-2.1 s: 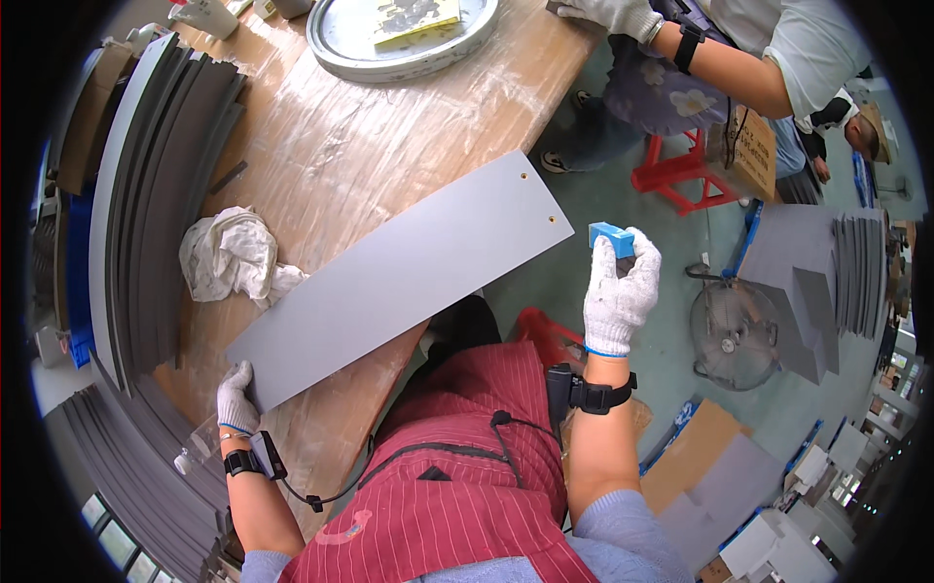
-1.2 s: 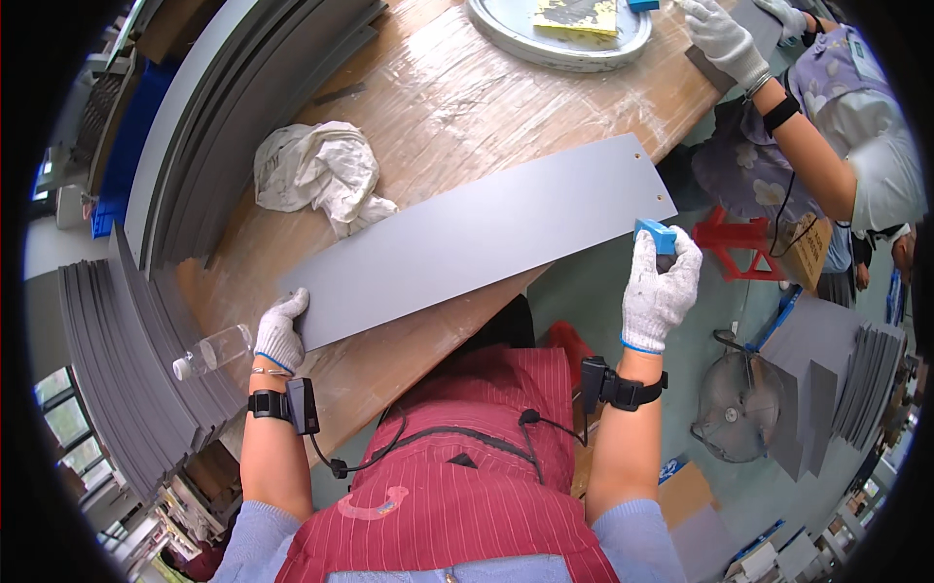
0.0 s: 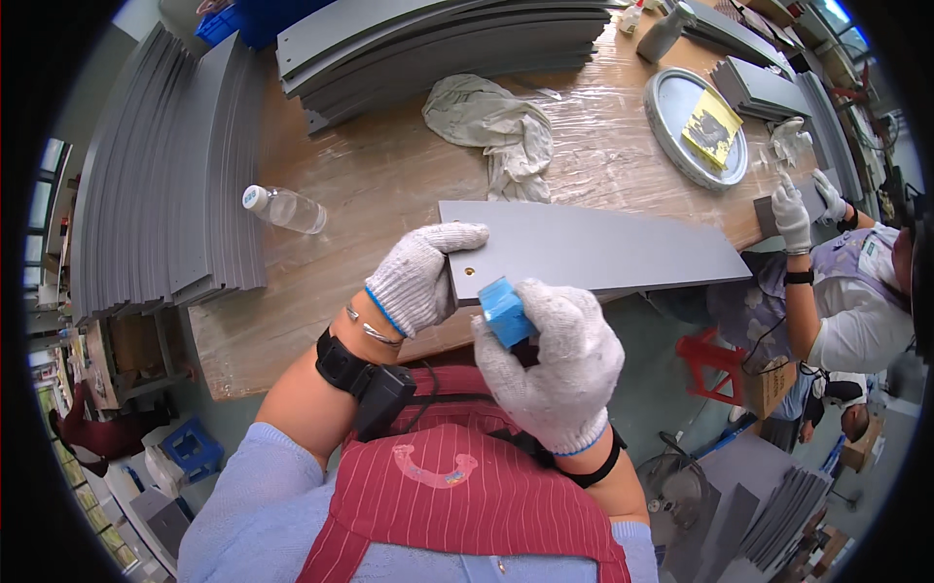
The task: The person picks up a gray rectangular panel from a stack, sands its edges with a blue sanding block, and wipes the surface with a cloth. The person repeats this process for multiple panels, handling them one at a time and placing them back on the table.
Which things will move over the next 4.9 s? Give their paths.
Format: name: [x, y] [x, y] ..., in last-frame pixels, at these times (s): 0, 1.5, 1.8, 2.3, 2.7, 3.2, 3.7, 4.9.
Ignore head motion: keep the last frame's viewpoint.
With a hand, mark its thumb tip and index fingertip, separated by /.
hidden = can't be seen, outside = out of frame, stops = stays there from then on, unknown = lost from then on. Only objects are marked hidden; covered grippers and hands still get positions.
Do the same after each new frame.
gray rectangular panel: [606, 248] [568, 260] [538, 226] [419, 236] [344, 206] [195, 166] [195, 165] [199, 184]
gray rectangular panel: [401, 17] [401, 17] [401, 17] [401, 17] [401, 17] [401, 17] [401, 17] outside
blue sanding block: [505, 312] [701, 143] stops
left hand: [475, 230]/[496, 235] [447, 240]/[440, 234] [468, 214]/[455, 187] [121, 253]/[170, 189] [210, 410]/[214, 356] [183, 296]/[186, 274] [178, 286]/[186, 277] [312, 90]/[307, 71]
right hand: [488, 326]/[518, 282] [691, 151]/[703, 133] [622, 239]/[609, 210] [663, 211]/[660, 178] outside [479, 68]/[470, 52] [482, 191]/[477, 179] [638, 281]/[634, 273]

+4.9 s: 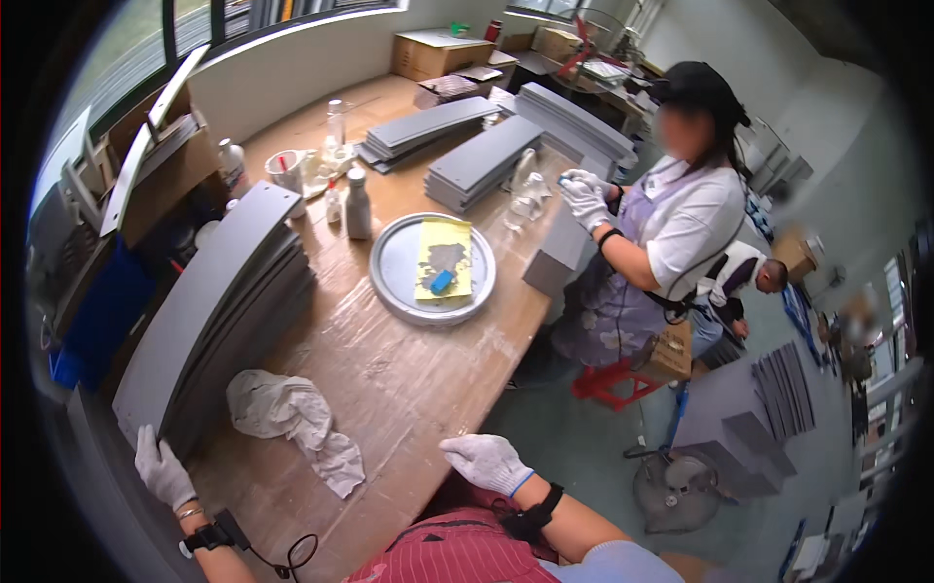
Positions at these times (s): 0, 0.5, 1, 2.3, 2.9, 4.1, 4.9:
gray rectangular panel: [197, 299] [195, 305] [193, 311] [343, 520] [348, 515] [366, 503] [350, 509]
white cloth: [292, 420] [292, 420] [292, 420] [353, 455] [429, 459] [246, 446] [246, 446]
right hand: [452, 454]/[448, 447] [509, 439]/[505, 430] [516, 440]/[511, 431] [341, 454]/[335, 430] [433, 445]/[426, 429] [302, 386]/[300, 366] [292, 351]/[293, 344]

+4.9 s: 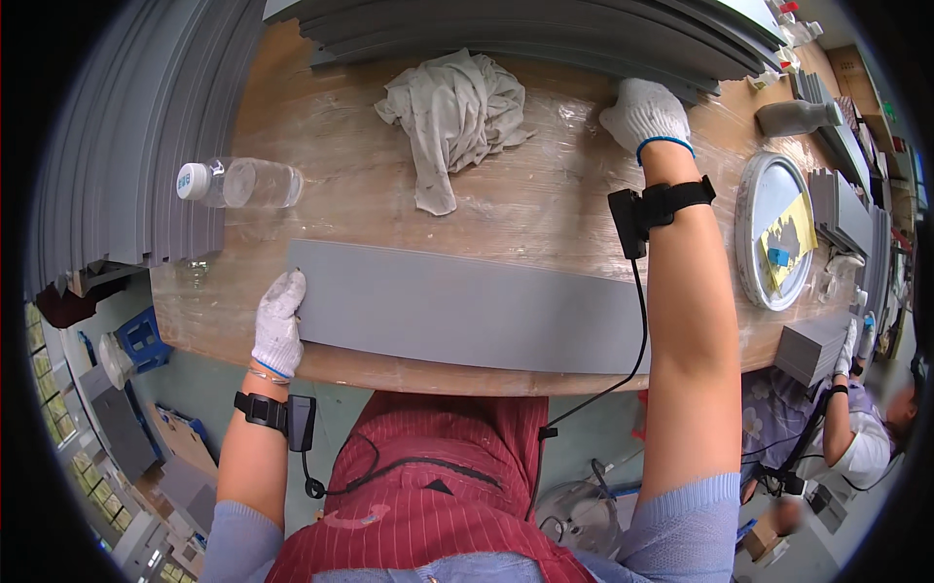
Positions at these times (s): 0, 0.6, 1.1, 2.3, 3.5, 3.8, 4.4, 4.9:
gray rectangular panel: [482, 310] [482, 305] [480, 307] [474, 299] [436, 302] [436, 302] [424, 306] [417, 296]
thin metal scraper blade: hidden hidden [601, 86] [456, 339] [311, 338] hidden hidden hidden
left hand: [298, 271]/[308, 268] [298, 271]/[302, 260] [298, 272]/[300, 260] [308, 263]/[325, 258] [269, 251]/[343, 254] [271, 253]/[339, 246] [328, 319]/[338, 254] [332, 320]/[343, 256]
right hand: [620, 104]/[622, 100] [595, 106]/[599, 101] [602, 105]/[609, 94] [480, 360]/[487, 334] [345, 356]/[332, 327] [319, 280]/[311, 257] [343, 273]/[323, 252] [348, 255]/[326, 227]

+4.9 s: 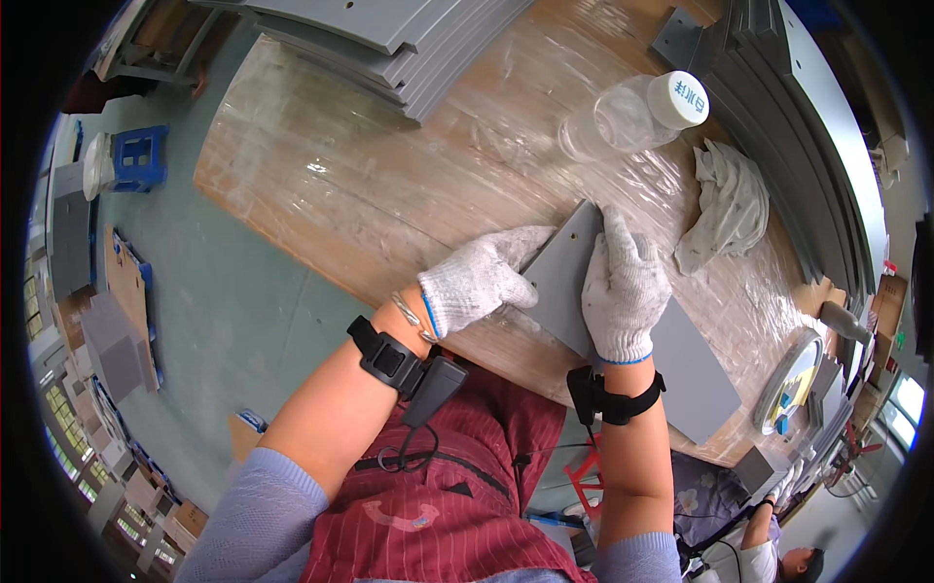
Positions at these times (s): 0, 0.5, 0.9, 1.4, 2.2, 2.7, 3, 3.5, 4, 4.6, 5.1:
gray rectangular panel: [657, 335] [649, 314] [648, 311] [658, 345] [618, 347] [588, 322] [583, 313] [577, 297] [579, 300] [626, 356] [661, 351]
thin metal scraper blade: hidden hidden hidden hidden [732, 433] [718, 429] [722, 413] [727, 385] [691, 457] [664, 425] [703, 434]
left hand: [532, 300]/[562, 237] [506, 188]/[565, 239] [496, 181]/[565, 241] [556, 279]/[553, 259] [499, 249]/[492, 210] [471, 187]/[461, 178] [479, 178]/[467, 169] [474, 170]/[463, 160] [473, 174]/[460, 163] [494, 254]/[494, 249] [544, 307]/[551, 269]
right hand: [591, 249]/[597, 211] [569, 283]/[561, 244] [536, 328]/[518, 297] [605, 247]/[617, 223] [728, 432]/[735, 430] [712, 433]/[724, 431] [670, 404]/[695, 391] [718, 395]/[724, 391] [688, 458]/[694, 457] [678, 421]/[668, 419] [712, 430]/[711, 427]

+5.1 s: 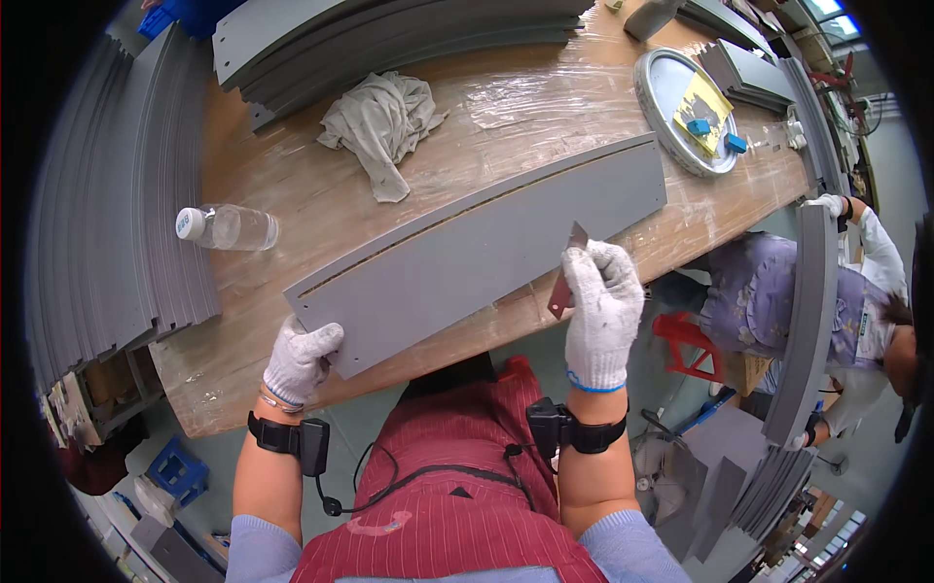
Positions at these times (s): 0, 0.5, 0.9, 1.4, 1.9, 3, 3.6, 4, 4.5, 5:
gray rectangular panel: [489, 251] [488, 251] [492, 247] [495, 249] [494, 248] [500, 247] [486, 253] [472, 253] [465, 257] [459, 255]
thin metal scraper blade: [568, 270] [534, 206] [591, 196] [649, 188] [617, 180] hidden hidden hidden [436, 234] [352, 294]
left hand: [335, 332]/[340, 303] [304, 296]/[312, 296] [291, 296]/[299, 299] [285, 305]/[291, 307] [283, 303]/[287, 305] [281, 301]/[288, 305] [302, 302]/[307, 310] [314, 285]/[322, 292] [306, 280]/[326, 289] [288, 287]/[341, 279]
right hand: [570, 257]/[570, 256] [543, 213]/[546, 197] [542, 203]/[542, 183] [650, 189]/[655, 178] [629, 185]/[632, 171] [592, 224]/[595, 204] [528, 270]/[519, 241] [449, 298]/[437, 273] [433, 250]/[425, 228] [357, 307]/[345, 291]

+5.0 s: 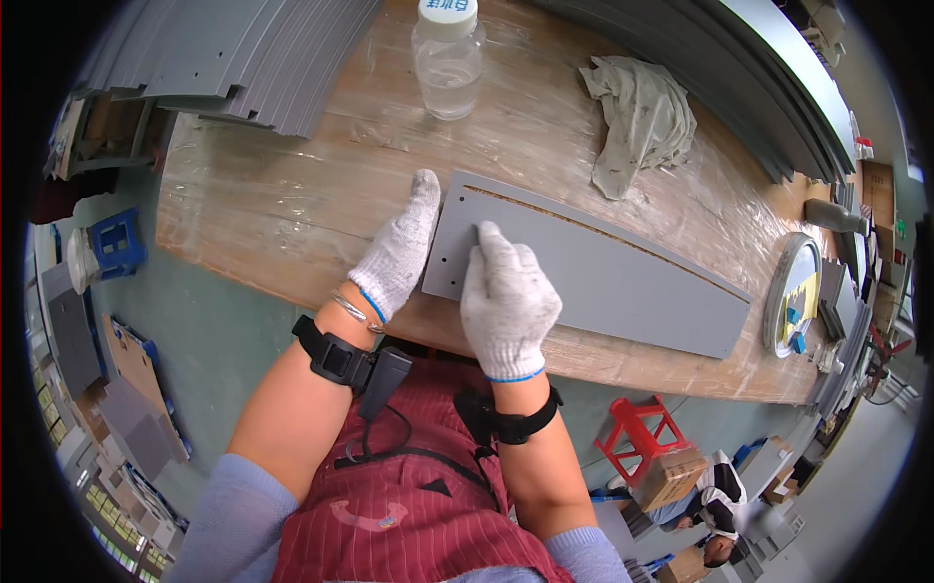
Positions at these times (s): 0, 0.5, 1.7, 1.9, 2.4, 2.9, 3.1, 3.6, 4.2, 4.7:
gray rectangular panel: [598, 274] [622, 272] [604, 268] [594, 274] [580, 279] [564, 284] [576, 280] [588, 271] stops
white cloth: [639, 117] [639, 117] [639, 117] [639, 117] [639, 117] [639, 117] [639, 117] [707, 302] [667, 380] [700, 370]
thin metal scraper blade: [476, 230] [511, 195] hidden hidden hidden [746, 259] [742, 242] [727, 191] stops
clear plastic bottle with white cap: [448, 61] [448, 61] [448, 61] [448, 61] [448, 61] [448, 61] [448, 61] [448, 62] [633, 303] [663, 280]
left hand: [422, 175]/[470, 204] [409, 154]/[491, 201] [401, 148]/[477, 197] [399, 146]/[469, 197] [438, 171]/[458, 189] [448, 225]/[440, 207] [459, 237]/[417, 208] [448, 81]/[416, 17] [591, 303]/[612, 270] [660, 290]/[652, 275]
right hand: [487, 254]/[489, 230] [494, 220]/[496, 197] [450, 309]/[448, 283] [514, 294]/[524, 267] [592, 311]/[613, 291] [759, 258]/[769, 251] [687, 133]/[721, 110] [746, 330]/[744, 316] [651, 385]/[677, 370] [695, 365]/[718, 357]

